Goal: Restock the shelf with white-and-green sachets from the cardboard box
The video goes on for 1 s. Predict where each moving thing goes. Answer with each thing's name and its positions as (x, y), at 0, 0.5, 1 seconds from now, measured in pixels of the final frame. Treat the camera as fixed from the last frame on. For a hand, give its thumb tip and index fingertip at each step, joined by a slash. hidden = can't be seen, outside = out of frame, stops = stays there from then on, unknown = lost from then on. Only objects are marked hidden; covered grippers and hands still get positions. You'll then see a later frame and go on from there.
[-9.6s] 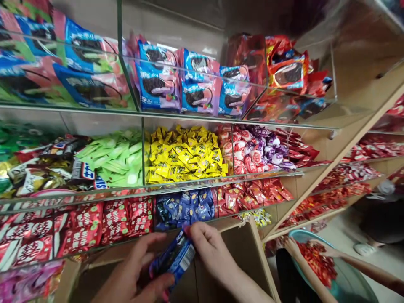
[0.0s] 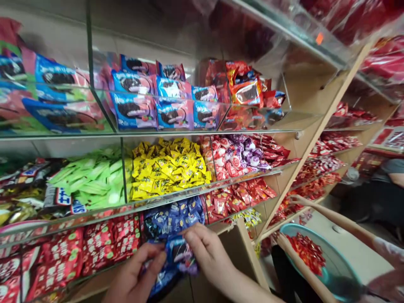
blue-and-pink Oreo packet: (181, 252) (188, 236) (185, 236)
right hand: (187, 235)/(180, 252) (202, 212)/(204, 227) (203, 214)/(202, 228)

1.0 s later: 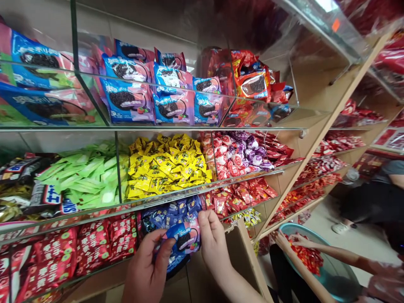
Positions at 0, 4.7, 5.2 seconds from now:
blue-and-pink Oreo packet: (183, 237) hidden (164, 66)

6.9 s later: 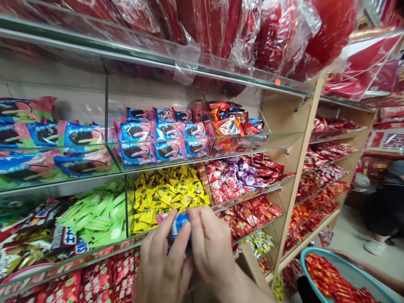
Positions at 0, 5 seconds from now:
blue-and-pink Oreo packet: (180, 227) outside
left hand: (179, 243)/(182, 223) outside
right hand: (193, 215)/(186, 225) outside

